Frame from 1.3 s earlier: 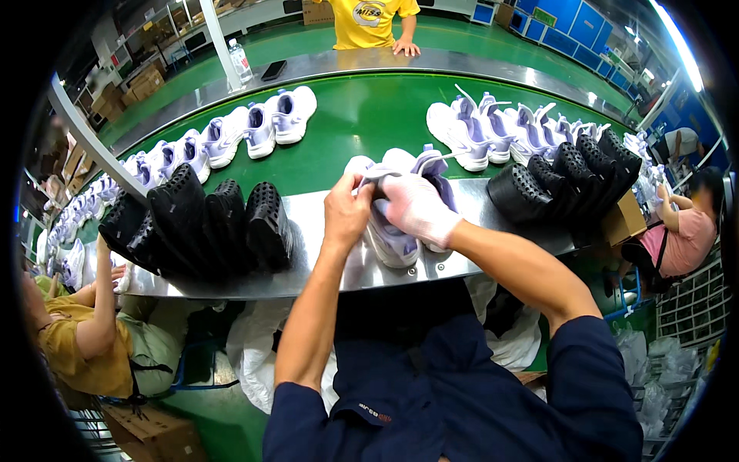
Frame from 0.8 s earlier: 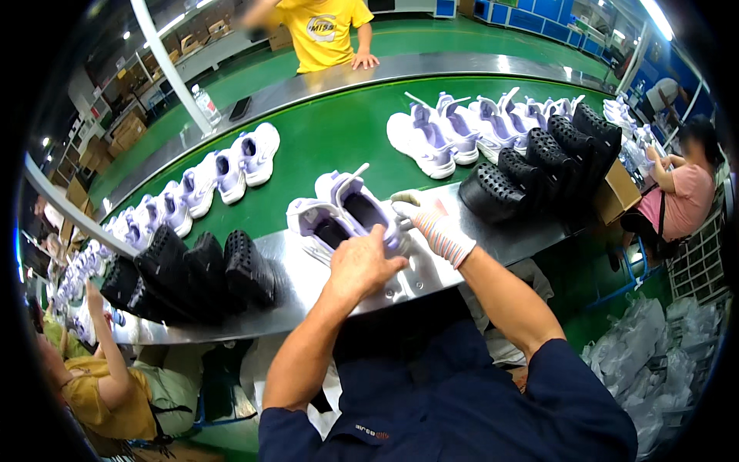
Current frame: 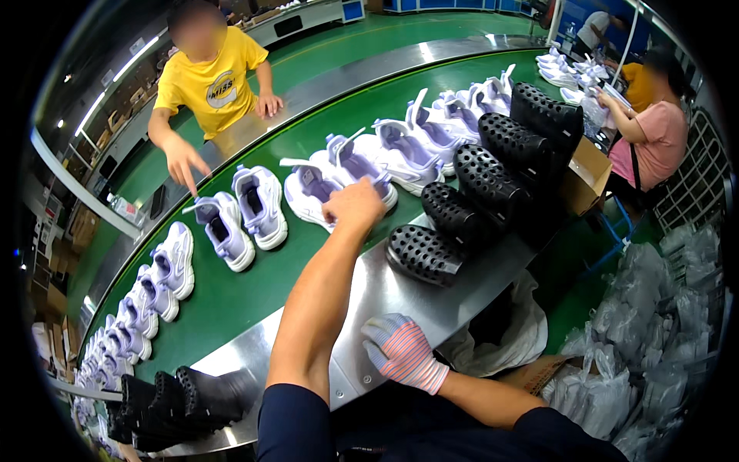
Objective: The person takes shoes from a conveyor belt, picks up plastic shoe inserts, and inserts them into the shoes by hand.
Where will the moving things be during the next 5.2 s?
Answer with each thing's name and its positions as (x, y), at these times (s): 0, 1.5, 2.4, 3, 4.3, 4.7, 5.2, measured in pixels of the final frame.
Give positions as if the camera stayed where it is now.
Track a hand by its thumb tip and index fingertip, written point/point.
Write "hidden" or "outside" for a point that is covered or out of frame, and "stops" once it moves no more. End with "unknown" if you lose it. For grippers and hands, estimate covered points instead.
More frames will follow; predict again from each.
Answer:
white and lavender sneaker: (312, 194) (272, 366) stops
white and lavender sneaker: (360, 167) (321, 351) (353, 339) (347, 309) (324, 324) stops
black perforated plastic shoe insert: hidden (416, 413) (358, 316) (349, 299) hidden hidden hidden
black perforated plastic shoe insert: hidden hidden hidden hidden (144, 430) (118, 417) outside
left hand: (379, 205)/(358, 184) (413, 439)/(408, 388) (312, 301)/(313, 292) (354, 323)/(307, 286) (148, 438)/(133, 441) outside outside/(228, 401)
right hand: (368, 346)/(366, 330) (460, 419)/(458, 391) (383, 311)/(390, 305) (368, 311)/(376, 282) (367, 362)/(369, 351) (310, 416)/(295, 374) outside/(297, 446)

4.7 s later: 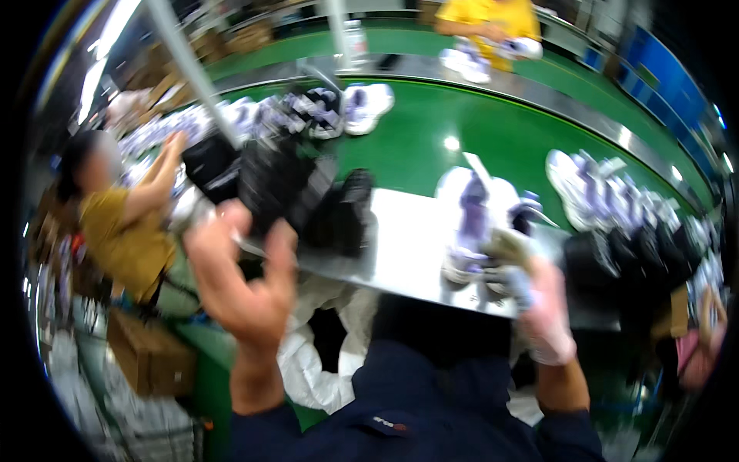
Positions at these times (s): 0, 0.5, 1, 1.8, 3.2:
white and lavender sneaker: (464, 223) (464, 223) (464, 223) (460, 240) (480, 211)
black perforated plastic shoe insert: (312, 113) (467, 311) (475, 272) hidden hidden
left hand: (282, 223)/(239, 209) (454, 245)/(467, 201) (465, 206)/(463, 201) (466, 206)/(453, 207) (518, 287)/(509, 251)
right hand: (504, 265)/(496, 236) (488, 316)/(445, 290) (483, 300)/(503, 287) (478, 260)/(482, 245) (529, 249)/(526, 235)

